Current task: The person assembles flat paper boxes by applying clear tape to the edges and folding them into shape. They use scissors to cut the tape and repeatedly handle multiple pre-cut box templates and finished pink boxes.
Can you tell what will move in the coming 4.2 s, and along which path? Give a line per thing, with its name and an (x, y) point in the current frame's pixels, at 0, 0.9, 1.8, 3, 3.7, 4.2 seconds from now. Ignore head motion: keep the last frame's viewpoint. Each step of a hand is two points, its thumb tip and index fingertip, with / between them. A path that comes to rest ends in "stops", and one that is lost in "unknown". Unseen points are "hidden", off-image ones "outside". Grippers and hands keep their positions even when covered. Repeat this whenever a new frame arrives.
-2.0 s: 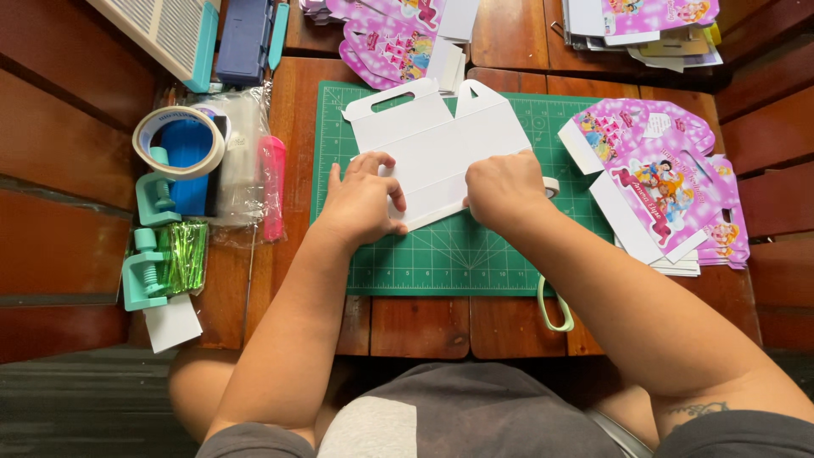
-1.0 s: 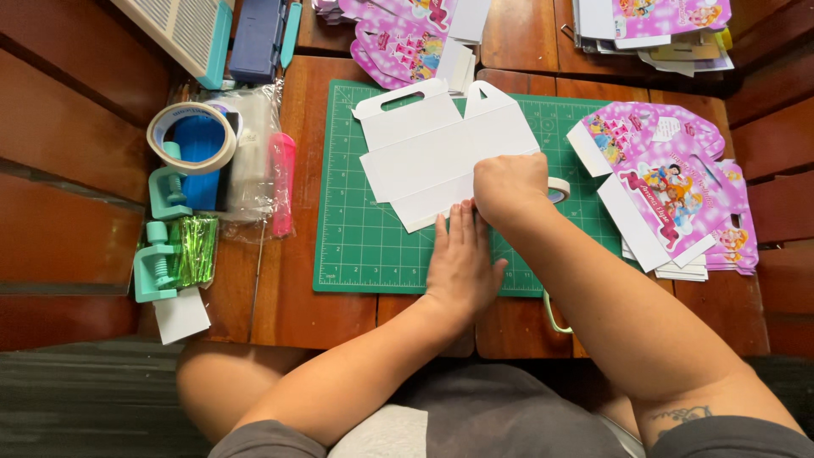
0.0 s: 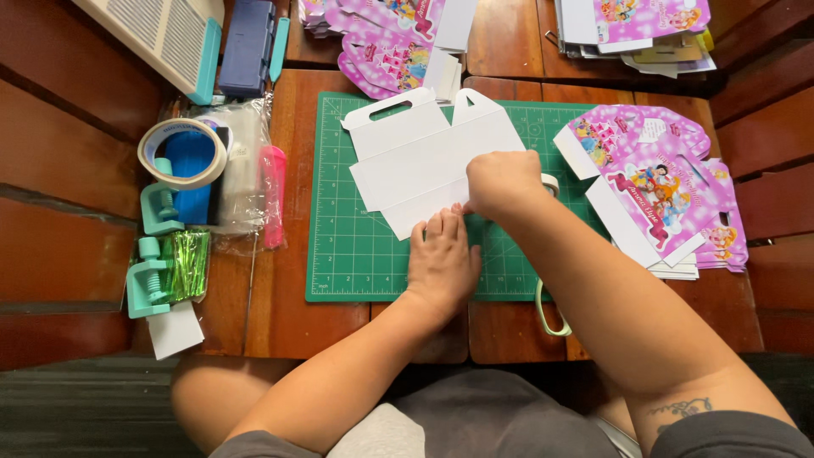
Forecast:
white tape roll: (544, 184) (507, 184) (506, 173) (502, 168) (505, 170) (489, 160)
green-handled scissors: (549, 303) (549, 303) (549, 303) (526, 251) (530, 245) (553, 245)
left hand: (477, 252)/(457, 209) (495, 247)/(473, 201) (485, 205)/(479, 194) (484, 199)/(476, 195) (487, 198)/(476, 197) (471, 189)/(466, 183)
right hand: (466, 202)/(480, 185) (505, 177)/(509, 168) (514, 199)/(520, 159) (515, 277)/(524, 243) (513, 268)/(520, 237) (526, 282)/(543, 237)

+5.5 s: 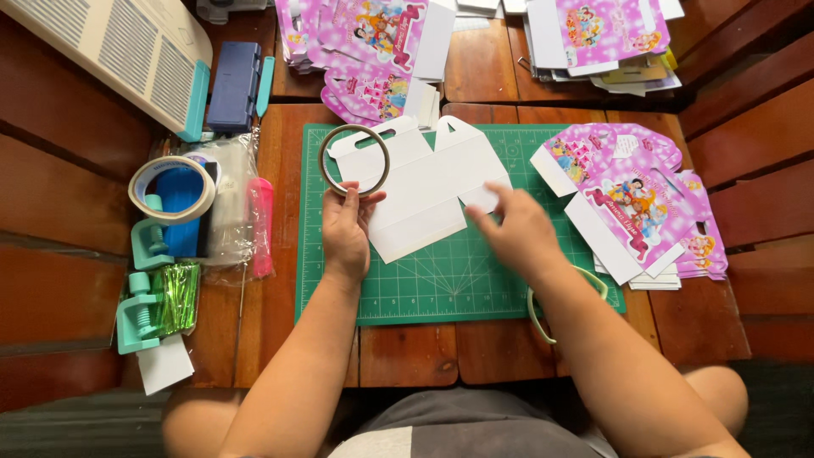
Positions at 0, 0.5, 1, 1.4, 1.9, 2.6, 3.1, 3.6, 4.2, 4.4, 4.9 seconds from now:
white tape roll: (354, 160) (353, 160) (328, 159) (328, 160) (333, 157) (375, 166) (348, 171) stops
pink princess box template with white back: (417, 182) (419, 181) (460, 88) outside (381, 44) (381, 44) (384, 45) (383, 43) (383, 37) stops
left hand: (348, 190)/(353, 184) (346, 189)/(353, 183) (330, 193)/(334, 185) (328, 193)/(334, 186) (334, 192)/(332, 179) (373, 199)/(352, 174) (349, 205)/(323, 184) (347, 203)/(321, 183) stops
right hand: (467, 211)/(487, 188) (472, 155)/(502, 147) (554, 52)/(558, 42) outside (386, 110)/(385, 84) (418, 217)/(412, 187) (399, 131)/(429, 89) (391, 119)/(418, 78) (367, 115)/(343, 78) (362, 124)/(334, 79) (360, 125)/(319, 83)

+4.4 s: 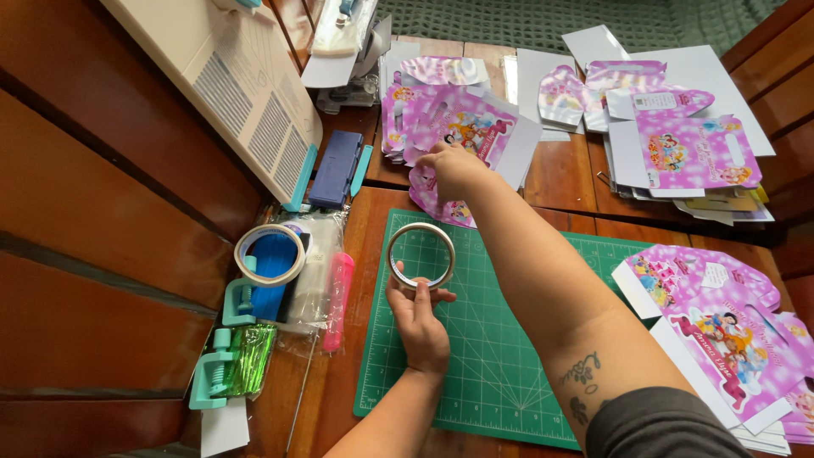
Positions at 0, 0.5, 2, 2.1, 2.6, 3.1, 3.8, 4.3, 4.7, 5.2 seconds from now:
white tape roll: (421, 256) (422, 256) (338, 275) (371, 278) (441, 276) (509, 306) (526, 326) (598, 338) (580, 415) (545, 386)
pink princess box template with white back: (471, 142) (472, 144) (496, 297) (488, 289) (499, 296) (499, 296) (499, 296) (499, 296) (486, 291) (483, 292)
left hand: (417, 287)/(395, 264) (418, 287)/(399, 265) (356, 316)/(317, 291) (381, 318)/(352, 294) (439, 306)/(426, 279) (528, 353)/(536, 345) (526, 330)/(523, 331) (500, 325)/(497, 307) (475, 347)/(476, 342) (473, 348)/(473, 345)
right hand: (441, 212)/(421, 170) (439, 214)/(408, 173) (512, 228)/(509, 196) (496, 227)/(493, 198) (496, 321)/(478, 296) (527, 339)/(522, 326) (530, 341)/(524, 329) (576, 344)/(575, 341) (539, 389)/(538, 387) (497, 359)/(505, 352)

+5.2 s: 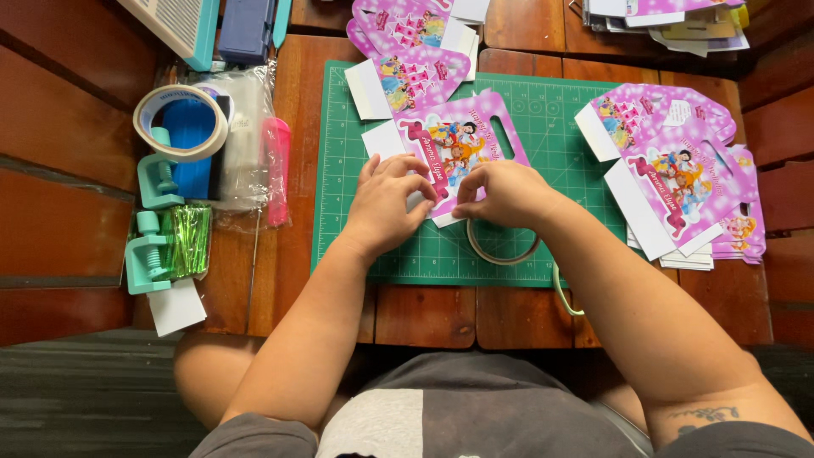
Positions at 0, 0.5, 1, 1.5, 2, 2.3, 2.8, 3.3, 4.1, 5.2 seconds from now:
white tape roll: (502, 234) (501, 233) (499, 233) (499, 232) (503, 233) (525, 209) (554, 203) (555, 204) (561, 201) (519, 179)
left hand: (431, 207)/(430, 204) (433, 211)/(430, 203) (432, 210)/(429, 204) (436, 215)/(429, 203) (440, 224)/(431, 203) (441, 226)/(431, 203) (442, 227)/(431, 203) (441, 226)/(432, 203) (470, 260)/(455, 212) (478, 208)/(469, 188)
right hand: (456, 214)/(463, 208) (454, 215)/(460, 210) (453, 214)/(459, 211) (451, 214)/(460, 210) (463, 196)/(462, 208) (476, 205)/(483, 201) (483, 200)/(492, 203) (484, 198)/(488, 198) (474, 198)/(488, 192) (497, 174)/(500, 161)

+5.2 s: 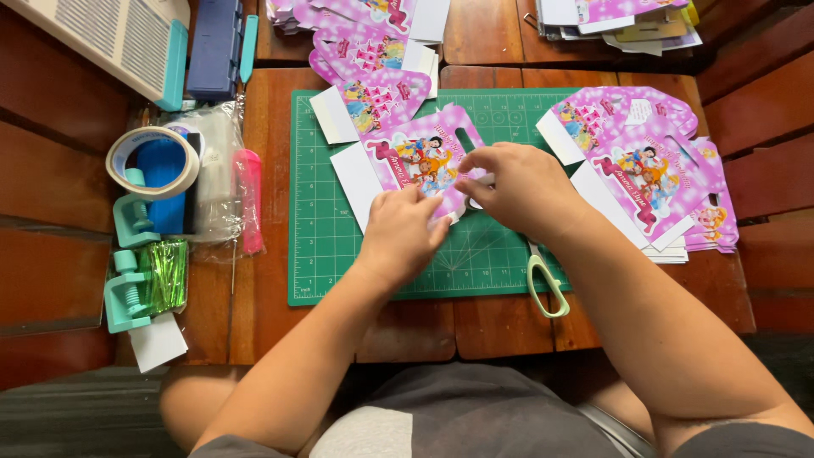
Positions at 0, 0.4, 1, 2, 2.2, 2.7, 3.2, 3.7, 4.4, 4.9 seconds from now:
white tape roll: (483, 188) (469, 180) (472, 172) (475, 172) (474, 173) (473, 172) (377, 124) (365, 124) (452, 134) (564, 208)
green-handled scissors: (541, 268) (541, 268) (535, 253) (494, 247) (493, 248) (495, 248) (555, 246) (561, 253) stops
left hand: (449, 219)/(441, 200) (461, 205)/(459, 186) (460, 203)/(446, 198) (459, 202)/(446, 193) (460, 202)/(448, 192) (461, 202)/(447, 196) (371, 160)/(374, 152) (359, 156)/(360, 148) (441, 168)/(442, 151) (420, 130)/(379, 97)
right hand: (461, 185)/(464, 173) (455, 199)/(442, 162) (547, 301)/(541, 257) (493, 275)/(500, 239) (493, 273)/(499, 239) (499, 274)/(498, 242) (552, 256)/(565, 227) (428, 254)/(431, 218) (466, 215)/(478, 169) (562, 222)/(554, 215)

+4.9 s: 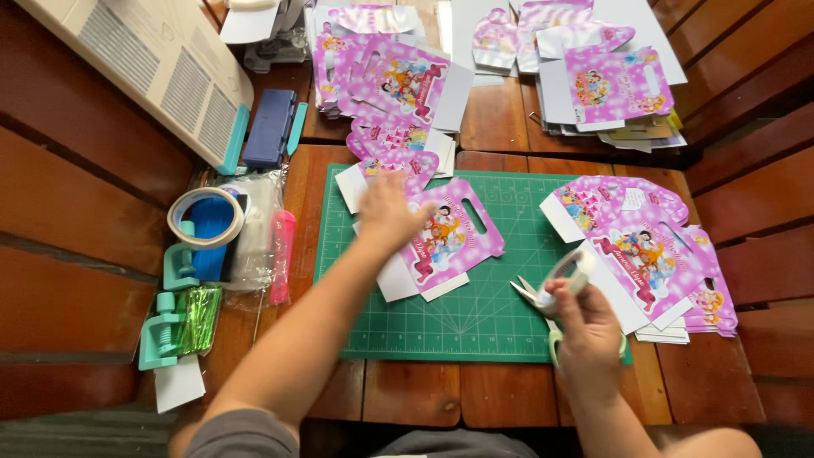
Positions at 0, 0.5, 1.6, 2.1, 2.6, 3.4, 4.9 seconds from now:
white tape roll: (565, 280) (682, 318) (664, 280) (645, 270) (770, 242) (529, 328) (551, 313)
pink princess box template with white back: (422, 221) (431, 227) (412, 99) stops
pink princess box template with white back: (626, 247) (626, 247) (626, 247) (628, 242) (693, 129) (432, 239) (434, 234)
left hand: (437, 203)/(404, 172) (382, 181)/(367, 175) (396, 161)/(389, 171) (420, 256)/(414, 234) (436, 264)/(431, 248) (388, 250)/(373, 219) (409, 268)/(407, 261)
right hand: (563, 293)/(556, 286) (728, 307)/(712, 332) (594, 288)/(632, 282) (597, 286)/(609, 282) (722, 222)/(735, 230) (542, 334)/(533, 330) (519, 299)/(521, 291)

